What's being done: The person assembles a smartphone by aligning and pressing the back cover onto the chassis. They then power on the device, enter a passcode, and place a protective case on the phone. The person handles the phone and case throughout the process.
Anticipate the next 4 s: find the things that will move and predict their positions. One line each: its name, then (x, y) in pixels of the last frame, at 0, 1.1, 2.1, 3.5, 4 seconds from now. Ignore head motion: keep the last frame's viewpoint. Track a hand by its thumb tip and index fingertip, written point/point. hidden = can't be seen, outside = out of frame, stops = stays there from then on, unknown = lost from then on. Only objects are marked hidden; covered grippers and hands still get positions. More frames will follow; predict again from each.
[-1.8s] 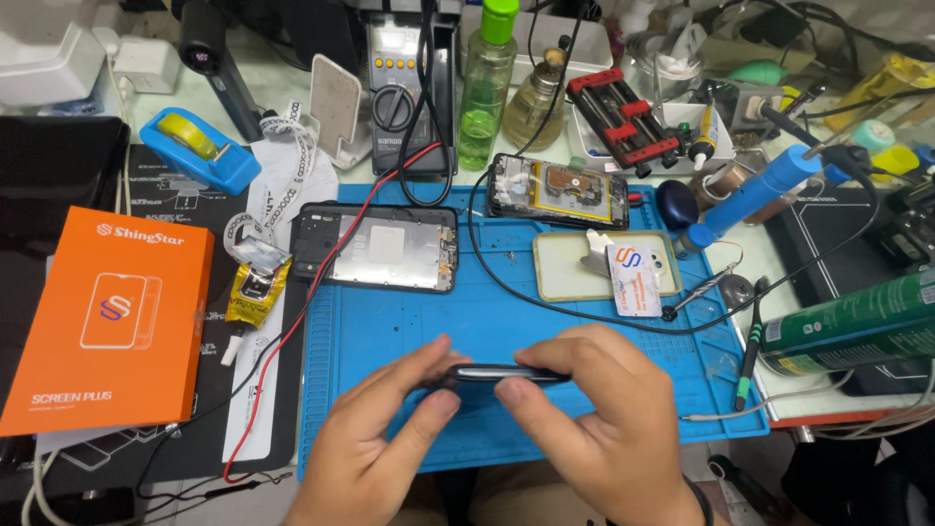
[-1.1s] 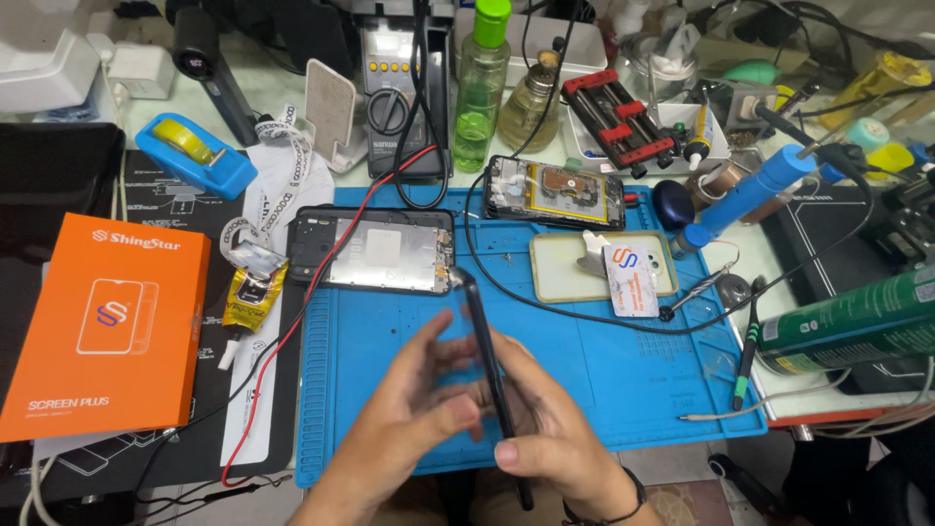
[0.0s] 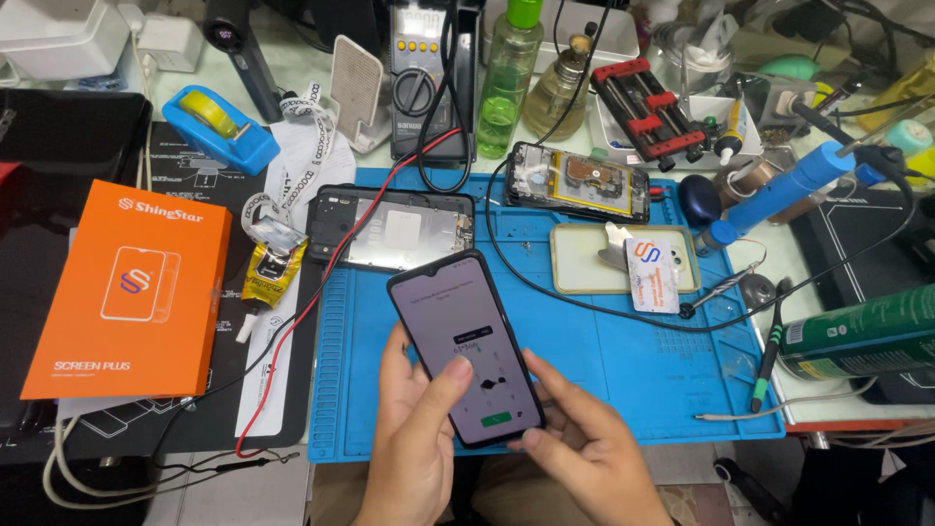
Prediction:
left hand: (463, 366)/(439, 310) (439, 352)/(431, 292) (432, 351)/(443, 298) stops
right hand: (532, 435)/(531, 362) (497, 433)/(525, 351) (510, 435)/(525, 353) (523, 440)/(531, 358) (518, 437)/(532, 358)

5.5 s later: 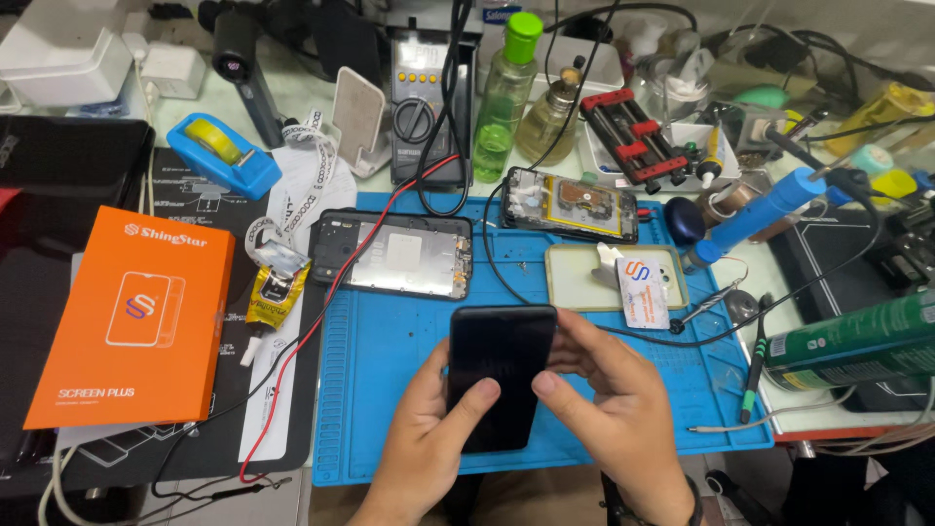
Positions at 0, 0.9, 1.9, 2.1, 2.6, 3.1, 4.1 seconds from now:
black Oppo smartphone: (497, 377) (520, 401) (385, 405) (384, 406) (385, 408) (392, 406) (452, 430)
small white wipe packet with S logo: (641, 291) (641, 291) (621, 289) (621, 293) (675, 175) (663, 151) (662, 150)
left hand: (490, 387)/(482, 331) (504, 425)/(482, 381) (373, 379)/(411, 333) (368, 380)/(408, 340) (373, 396)/(408, 346) (374, 391)/(408, 331) (472, 418)/(434, 357)
right hand: (540, 384)/(553, 318) (545, 424)/(541, 382) (609, 304)/(647, 272) (606, 307)/(641, 267) (671, 181)/(692, 147) (629, 157)/(657, 144) (488, 397)/(490, 383)

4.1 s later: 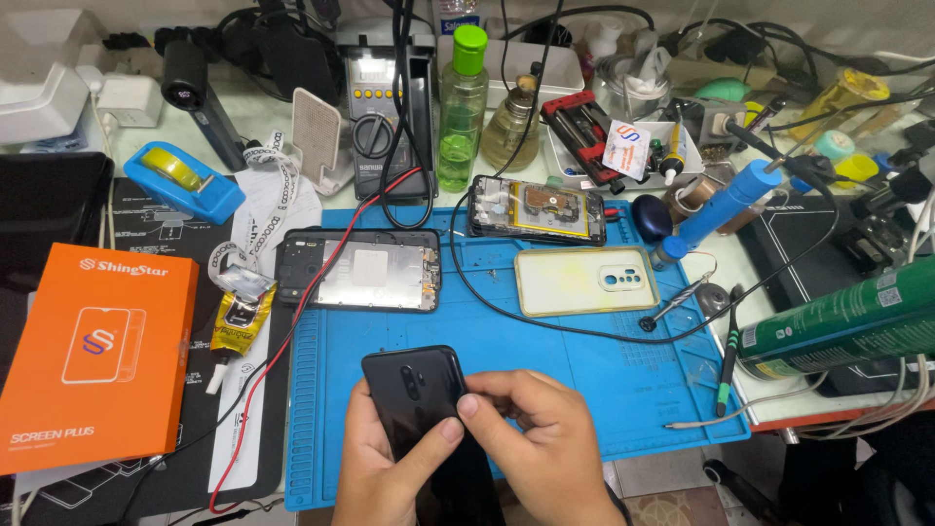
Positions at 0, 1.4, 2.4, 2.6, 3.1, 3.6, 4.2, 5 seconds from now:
black Oppo smartphone: (435, 441) (385, 427) (374, 431) (362, 430) (366, 438) (366, 469) (359, 461) (369, 464)
left hand: (456, 427)/(416, 369) (409, 416)/(357, 335) (402, 415)/(344, 339) (393, 419)/(331, 340) (391, 428)/(326, 364) (386, 477)/(310, 369) (378, 474)/(305, 357) (352, 460)/(308, 366)
right hand: (469, 405)/(471, 391) (470, 491)/(469, 473) (466, 496)/(468, 463) (443, 501)/(445, 475) (425, 523)/(447, 458) (418, 514)/(433, 485) (447, 501)/(443, 491) (431, 489)/(450, 476)

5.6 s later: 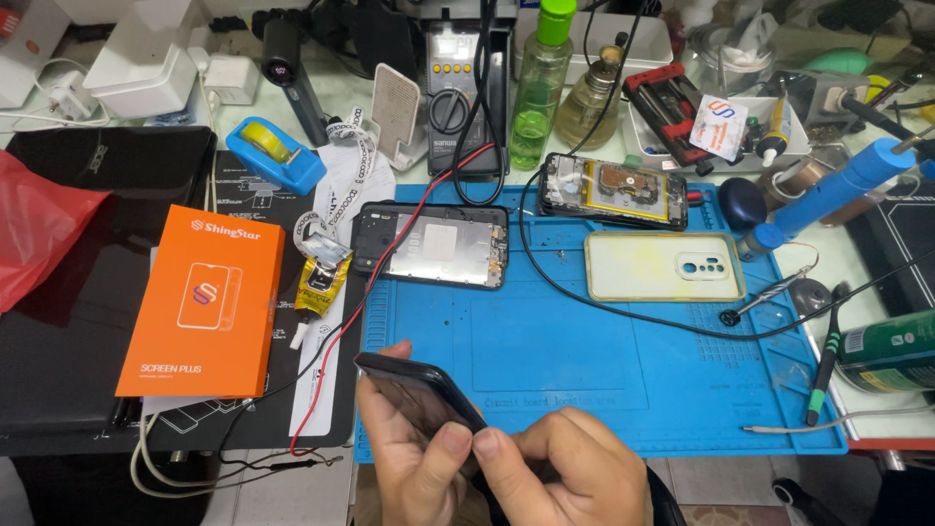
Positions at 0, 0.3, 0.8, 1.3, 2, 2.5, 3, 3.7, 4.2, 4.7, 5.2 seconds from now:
black Oppo smartphone: (443, 427) (429, 419) (449, 372) (441, 394) (462, 391) (465, 379) (457, 376) (449, 359) (467, 379) (457, 331) (425, 348)
left hand: (458, 424)/(398, 345) (386, 391)/(388, 332) (417, 378)/(408, 314) (433, 378)/(384, 298) (481, 389)/(384, 308) (417, 351)/(427, 299) (424, 374)/(442, 299) (446, 362)/(440, 295) (348, 392)/(433, 313) (494, 405)/(444, 306) (493, 418)/(418, 318)
right hand: (489, 433)/(512, 457) (469, 488)/(491, 444) (536, 405)/(529, 380) (511, 485)/(518, 435) (508, 469)/(496, 419) (500, 440)/(492, 394) (489, 429)/(453, 386) (490, 413)/(472, 364) (510, 406)/(499, 379) (566, 402)/(558, 361) (522, 427)/(527, 430)

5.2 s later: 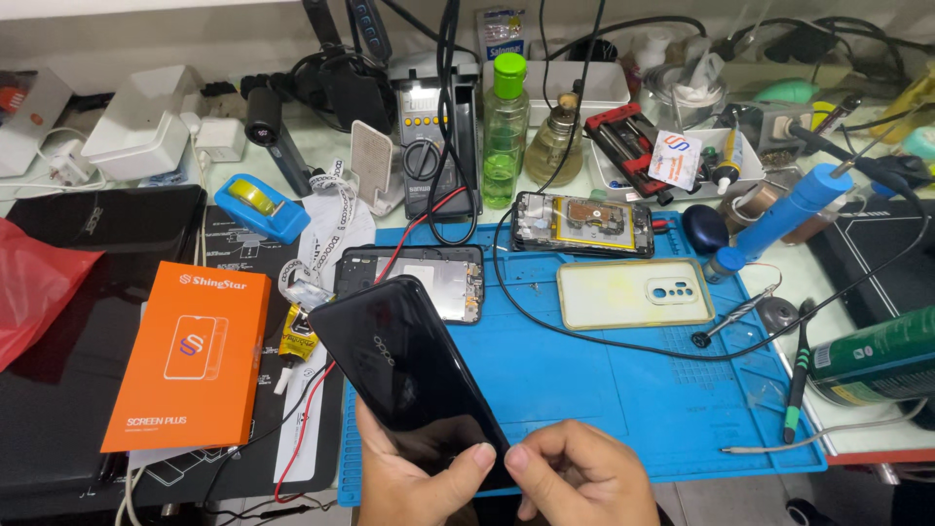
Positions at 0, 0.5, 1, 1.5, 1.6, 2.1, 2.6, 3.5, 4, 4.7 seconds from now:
black Oppo smartphone: (415, 386) (419, 398) (430, 396) (443, 386) (443, 388) (434, 389) (434, 393) (400, 392) (382, 385) (448, 366)
left hand: (483, 453)/(406, 356) (480, 458)/(400, 359) (493, 453)/(422, 360) (499, 442)/(435, 356) (496, 441)/(434, 360) (490, 442)/(426, 362) (483, 441)/(426, 366) (459, 424)/(404, 370) (437, 415)/(384, 364) (480, 398)/(439, 366)
right hand: (516, 461)/(521, 463) (510, 467)/(520, 477) (526, 464)/(530, 473) (534, 449)/(543, 463) (532, 442)/(539, 463) (521, 434)/(535, 463) (524, 444)/(533, 465) (520, 503)/(532, 481) outside/(522, 486) (530, 467)/(540, 429)

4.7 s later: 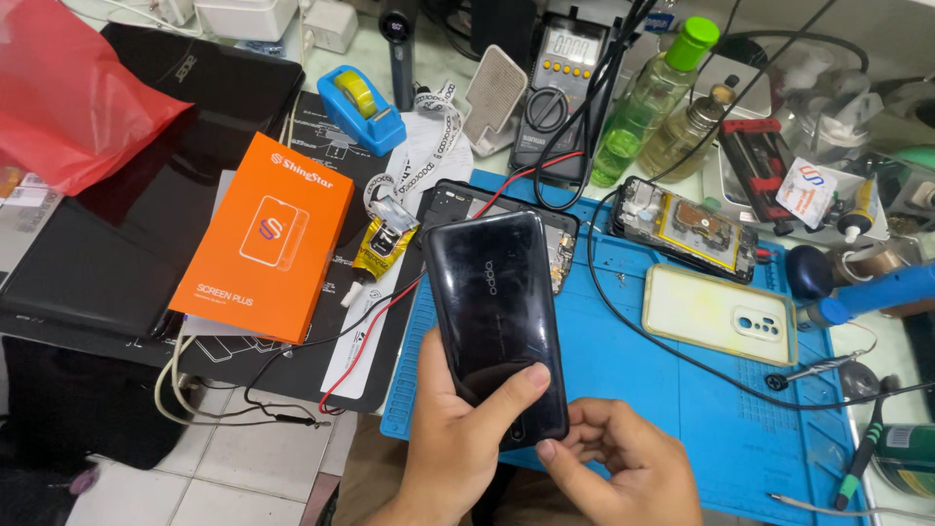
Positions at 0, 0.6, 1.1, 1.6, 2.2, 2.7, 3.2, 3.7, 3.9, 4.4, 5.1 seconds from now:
black Oppo smartphone: (497, 330) (506, 331) (502, 333) (509, 338) (570, 415) (562, 394) (551, 379) (550, 379) (547, 376) (542, 377) (723, 465)
left hand: (534, 372)/(494, 328) (541, 374)/(506, 325) (539, 371)/(499, 324) (528, 367)/(503, 329) (511, 390)/(502, 326) (530, 388)/(543, 349) (517, 360)/(536, 324) (520, 361)/(539, 327) (514, 359)/(533, 327) (511, 365)/(528, 331) (639, 337)/(650, 285)
right hand: (546, 451)/(564, 418) (567, 447)/(575, 421) (539, 460)/(571, 419) (576, 445)/(576, 419) (609, 464)/(607, 386) (566, 459)/(612, 378) (571, 481)/(598, 370) (554, 470)/(595, 367) (550, 467)/(593, 367) (542, 457)/(591, 370) outside/(696, 416)

